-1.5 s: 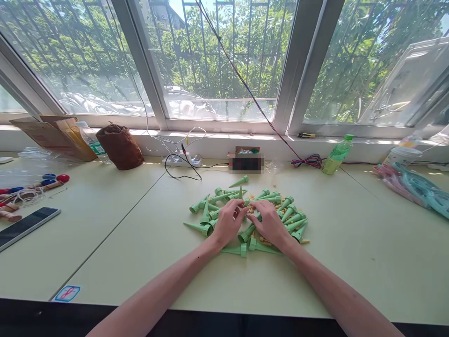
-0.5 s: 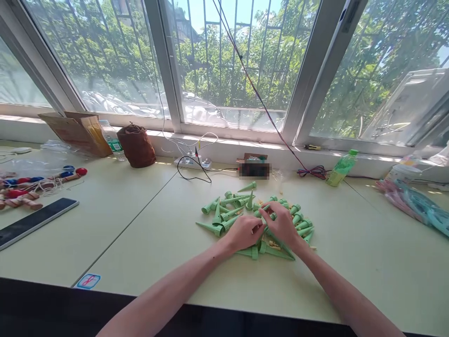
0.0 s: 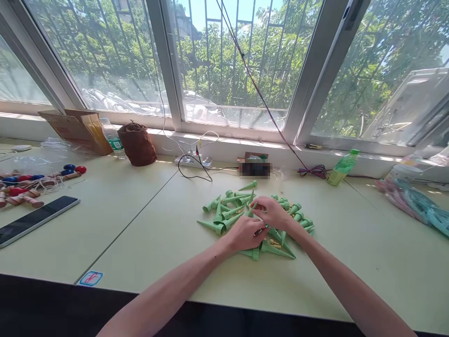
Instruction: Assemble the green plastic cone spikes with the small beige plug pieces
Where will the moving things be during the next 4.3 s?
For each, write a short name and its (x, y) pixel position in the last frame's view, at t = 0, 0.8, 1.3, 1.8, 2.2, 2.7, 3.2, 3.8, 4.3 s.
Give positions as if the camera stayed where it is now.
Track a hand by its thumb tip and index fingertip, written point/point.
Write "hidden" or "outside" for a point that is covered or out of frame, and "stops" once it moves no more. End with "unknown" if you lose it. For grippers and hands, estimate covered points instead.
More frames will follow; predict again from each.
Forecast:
green plastic cone spike: (232, 199) (232, 199) (232, 199) (228, 202) (229, 199) (256, 203) (263, 209) stops
left hand: (265, 229)/(260, 236) (267, 230)/(259, 238) (267, 231)/(262, 238) (261, 226)/(264, 228) (260, 224)/(264, 225) (259, 215)/(255, 223) (262, 218)/(258, 212) (264, 215)/(258, 220) (265, 217)/(261, 216)
right hand: (254, 210)/(251, 210) (254, 202)/(251, 204) (249, 197)/(245, 193) (234, 200)/(230, 203) (232, 197)/(226, 198) (264, 203)/(256, 200) (267, 210)/(259, 207) (268, 209)/(261, 211) (269, 210)/(260, 205)

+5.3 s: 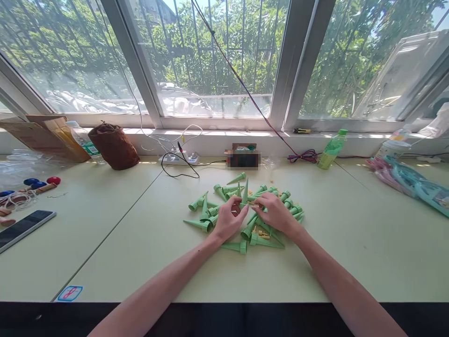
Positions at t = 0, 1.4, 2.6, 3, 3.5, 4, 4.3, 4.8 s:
small beige plug: hidden (262, 233) (252, 204) stops
right hand: (254, 207)/(255, 209) (267, 233)/(268, 239) (255, 204)/(254, 209) (254, 205)/(250, 205) (255, 204)/(249, 202) (256, 203)/(250, 204) (256, 202)/(252, 206) (250, 207)/(250, 202)

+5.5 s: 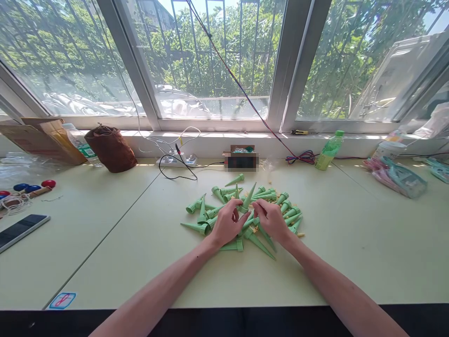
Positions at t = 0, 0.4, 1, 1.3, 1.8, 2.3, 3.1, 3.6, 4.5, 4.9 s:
green plastic cone spike: (248, 198) (246, 199) (247, 204) (248, 209) (249, 212) (250, 210) (253, 206) (246, 212) (245, 208) (245, 200)
left hand: (249, 213)/(244, 206) (248, 211)/(245, 206) (246, 211)/(245, 205) (242, 207)/(241, 218) (247, 209)/(243, 217) (248, 212)/(245, 211) (245, 213)/(249, 205) (239, 205)/(239, 224) (241, 206)/(235, 222) (247, 212)/(245, 214)
right hand: (254, 203)/(258, 216) (255, 203)/(257, 214) (257, 201)/(257, 211) (257, 202)/(256, 211) (256, 203)/(255, 211) (257, 202)/(260, 214) (259, 203)/(260, 214) (256, 206)/(252, 213) (253, 208)/(247, 210) (254, 206)/(252, 209)

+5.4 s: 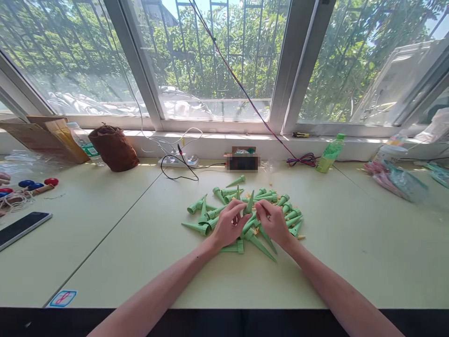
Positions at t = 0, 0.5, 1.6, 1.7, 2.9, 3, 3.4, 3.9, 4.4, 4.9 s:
left hand: (249, 215)/(250, 209) (247, 209)/(246, 208) (246, 214)/(251, 198) (246, 214)/(251, 198) (242, 204)/(237, 221) (243, 205)/(240, 219) (250, 214)/(251, 207) (248, 212)/(251, 204) (244, 205)/(245, 216) (246, 207)/(244, 221)

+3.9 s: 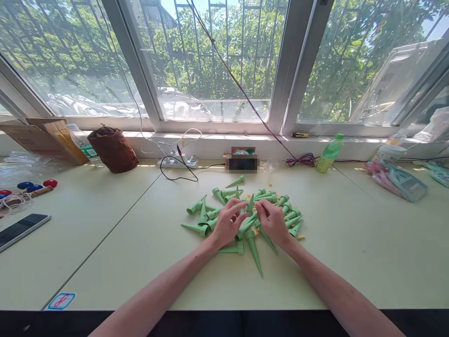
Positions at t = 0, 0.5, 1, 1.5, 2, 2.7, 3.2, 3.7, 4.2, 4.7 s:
left hand: (248, 213)/(251, 205) (243, 206)/(244, 217) (245, 207)/(244, 222) (246, 208)/(243, 214) (250, 215)/(248, 207) (249, 217)/(252, 201) (247, 212)/(250, 205) (244, 206)/(239, 224) (250, 217)/(255, 205) (246, 214)/(255, 201)

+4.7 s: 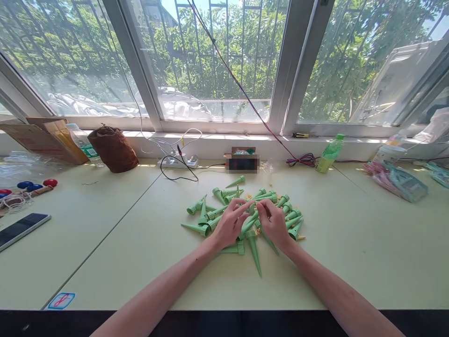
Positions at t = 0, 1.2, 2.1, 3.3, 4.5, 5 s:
left hand: (247, 214)/(255, 201) (249, 209)/(245, 225) (250, 213)/(243, 223) (248, 218)/(255, 201) (247, 208)/(241, 222) (252, 217)/(251, 209)

